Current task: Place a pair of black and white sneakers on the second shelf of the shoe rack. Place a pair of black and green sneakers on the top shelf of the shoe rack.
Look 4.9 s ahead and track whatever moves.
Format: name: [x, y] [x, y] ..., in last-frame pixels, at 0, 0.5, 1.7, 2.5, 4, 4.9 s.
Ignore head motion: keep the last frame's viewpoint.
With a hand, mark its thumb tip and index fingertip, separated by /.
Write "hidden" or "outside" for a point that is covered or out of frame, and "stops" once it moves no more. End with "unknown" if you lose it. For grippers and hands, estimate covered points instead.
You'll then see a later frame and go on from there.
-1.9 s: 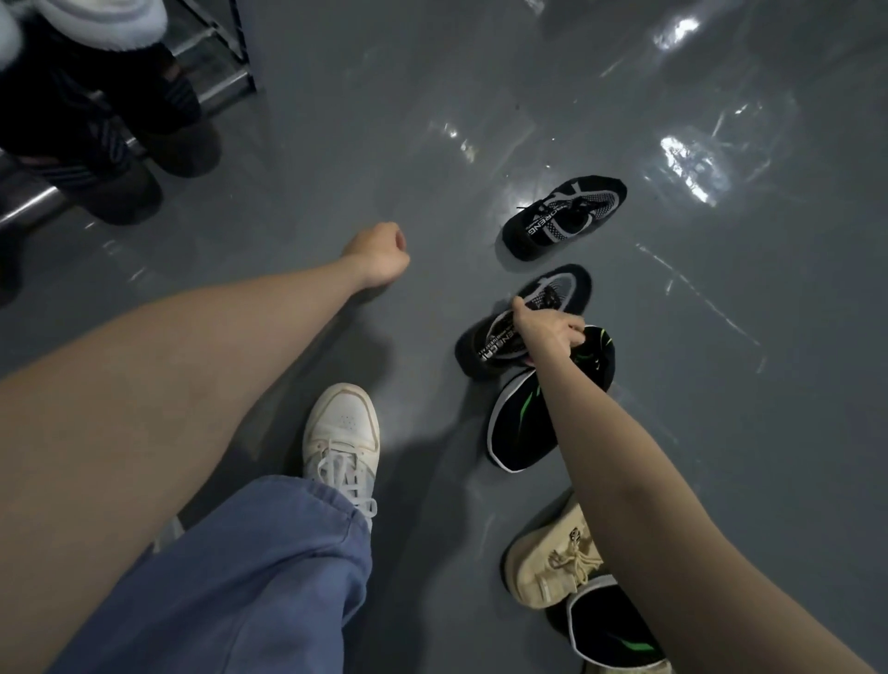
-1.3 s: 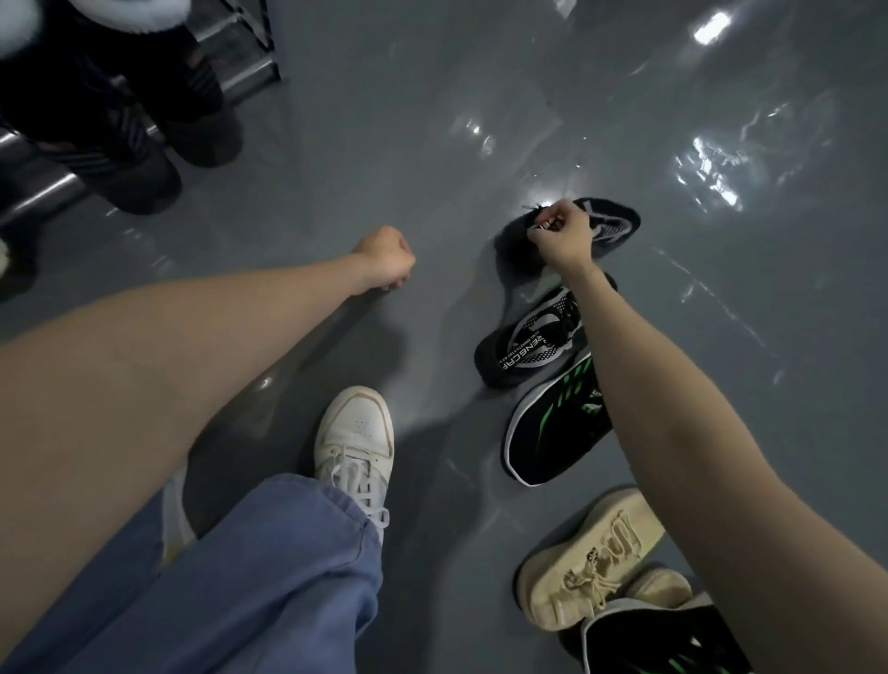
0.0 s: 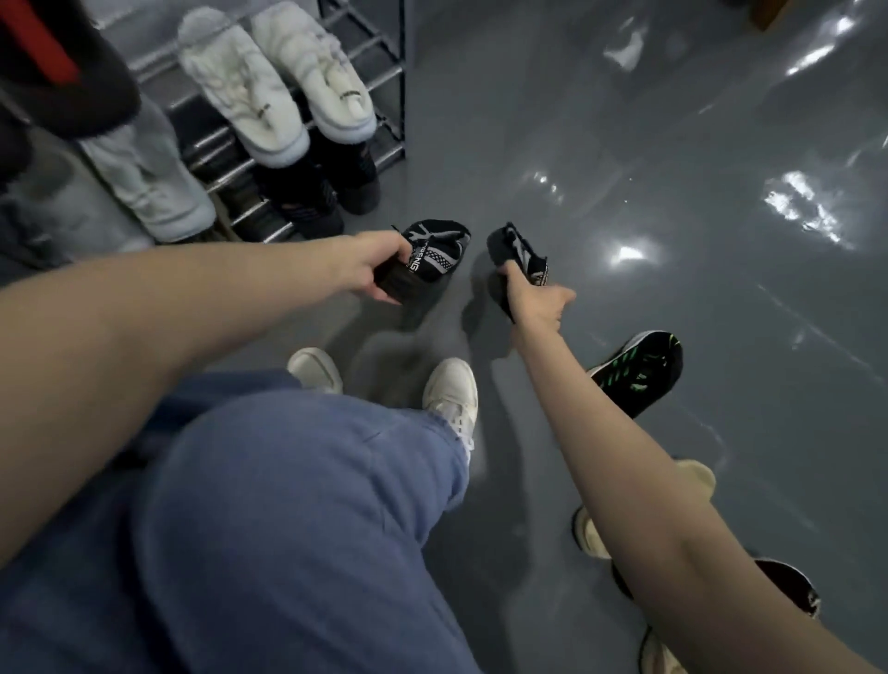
black and white sneaker: [426, 256] [292, 97] outside outside hidden hidden
black and white sneaker: [518, 264] [453, 83] outside outside stops
black and green sneaker: [783, 589] [783, 589] hidden hidden [776, 628] [710, 517]
left hand: [406, 267]/[412, 261] [219, 140]/[231, 142] outside outside [609, 459]/[607, 472] [646, 383]/[614, 380]
right hand: [507, 263]/[545, 294] [422, 94]/[499, 127] outside outside [682, 583]/[726, 617] [704, 547]/[703, 513]

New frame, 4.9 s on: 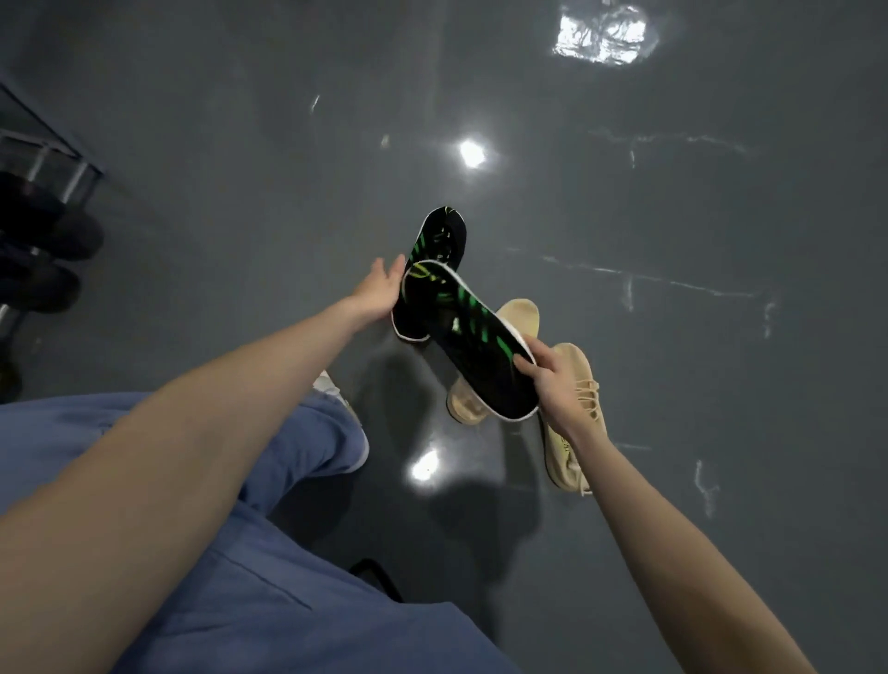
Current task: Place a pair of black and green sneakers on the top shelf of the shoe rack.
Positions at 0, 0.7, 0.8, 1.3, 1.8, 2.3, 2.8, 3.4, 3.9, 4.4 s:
black and green sneaker: [436, 250] [436, 250] [436, 250] [418, 279] [388, 315] [382, 323] [364, 314] outside hidden hidden
black and green sneaker: [470, 339] [387, 290] [371, 274] [323, 255] [300, 257] [293, 255] [213, 236] hidden hidden hidden
left hand: [404, 260]/[393, 273] [337, 271]/[323, 299] [328, 270]/[322, 298] [287, 269]/[298, 296] [274, 273]/[285, 298] [270, 274]/[289, 299] [216, 229]/[232, 245] outside unknown
right hand: [513, 362]/[503, 337] [481, 252]/[468, 267] [474, 273]/[464, 279] [414, 312]/[411, 309] [432, 299]/[472, 288] [416, 326]/[439, 323] [388, 306]/[405, 317] [27, 112]/[35, 134] outside unknown

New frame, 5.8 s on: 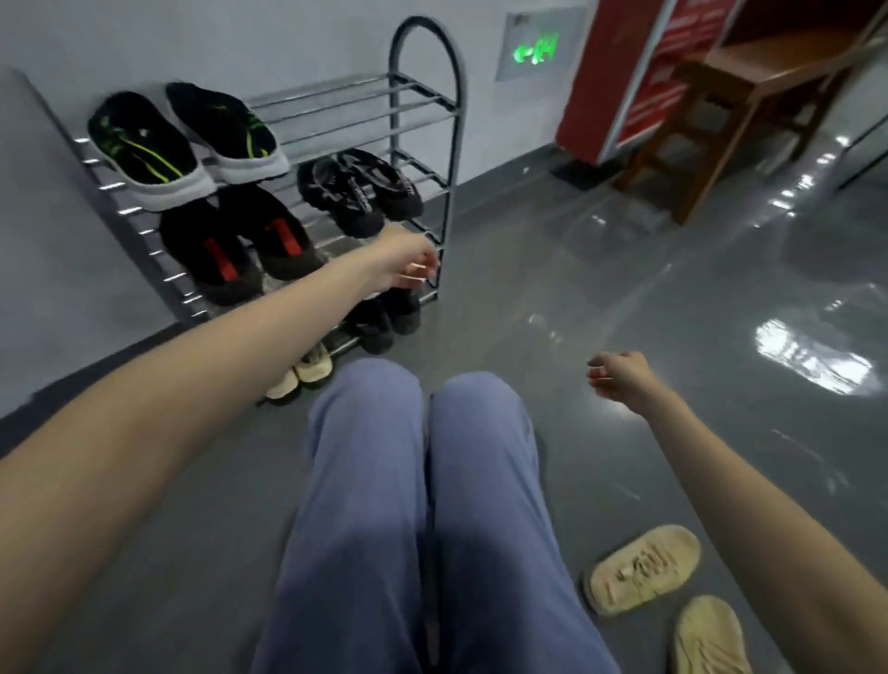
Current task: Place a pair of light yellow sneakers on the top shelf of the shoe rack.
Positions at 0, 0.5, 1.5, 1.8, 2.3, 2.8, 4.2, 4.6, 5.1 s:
light yellow sneaker: [642, 568] [642, 568] [657, 540] [661, 536] outside [691, 636] [445, 130] [387, 58] [366, 87]
light yellow sneaker: [710, 641] [710, 641] [710, 641] [710, 641] [710, 641] [670, 623] [320, 95] [297, 69] [302, 89]
left hand: [433, 262]/[433, 259] [658, 461]/[663, 464] [594, 528]/[589, 536] [639, 548]/[635, 556] [611, 559]/[617, 565] [602, 548]/[609, 556] [320, 104]/[327, 104] [308, 69]/[327, 67] [320, 96]/[334, 88]
right hand: [590, 368]/[595, 368] [702, 566]/[701, 568] [648, 559]/[645, 561] [658, 573]/[652, 568] outside [679, 646]/[674, 667] [436, 162]/[437, 162] [397, 65]/[410, 70] [383, 92]/[392, 92]

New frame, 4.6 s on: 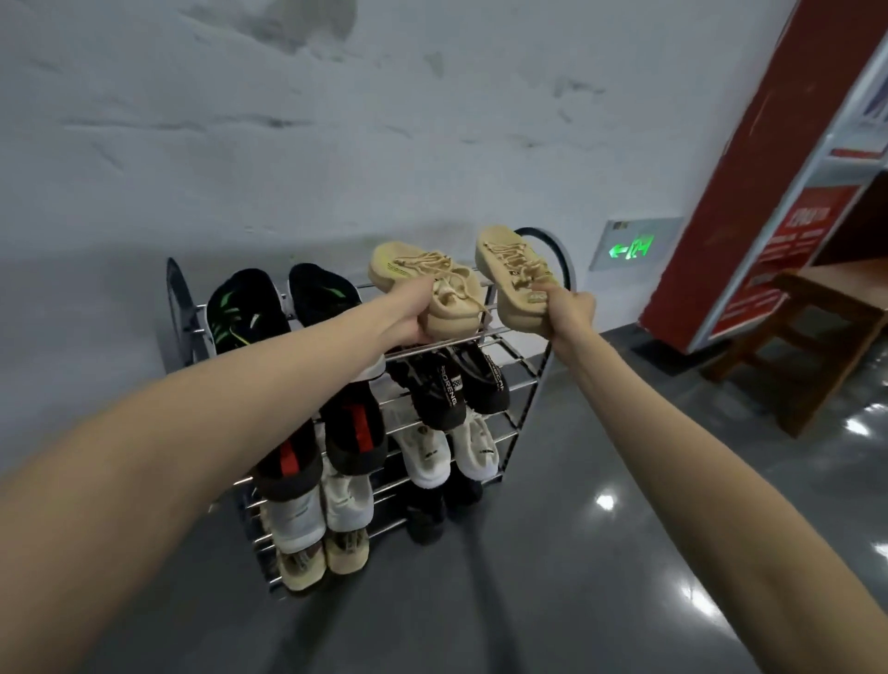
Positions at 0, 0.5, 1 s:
light yellow sneaker: [518, 279] [486, 294] [485, 297]
left hand: [439, 286]/[459, 289] [441, 301]/[457, 297] [445, 313]/[459, 309]
right hand: [528, 289]/[541, 296] [503, 302]/[512, 304] [523, 294]/[510, 314]

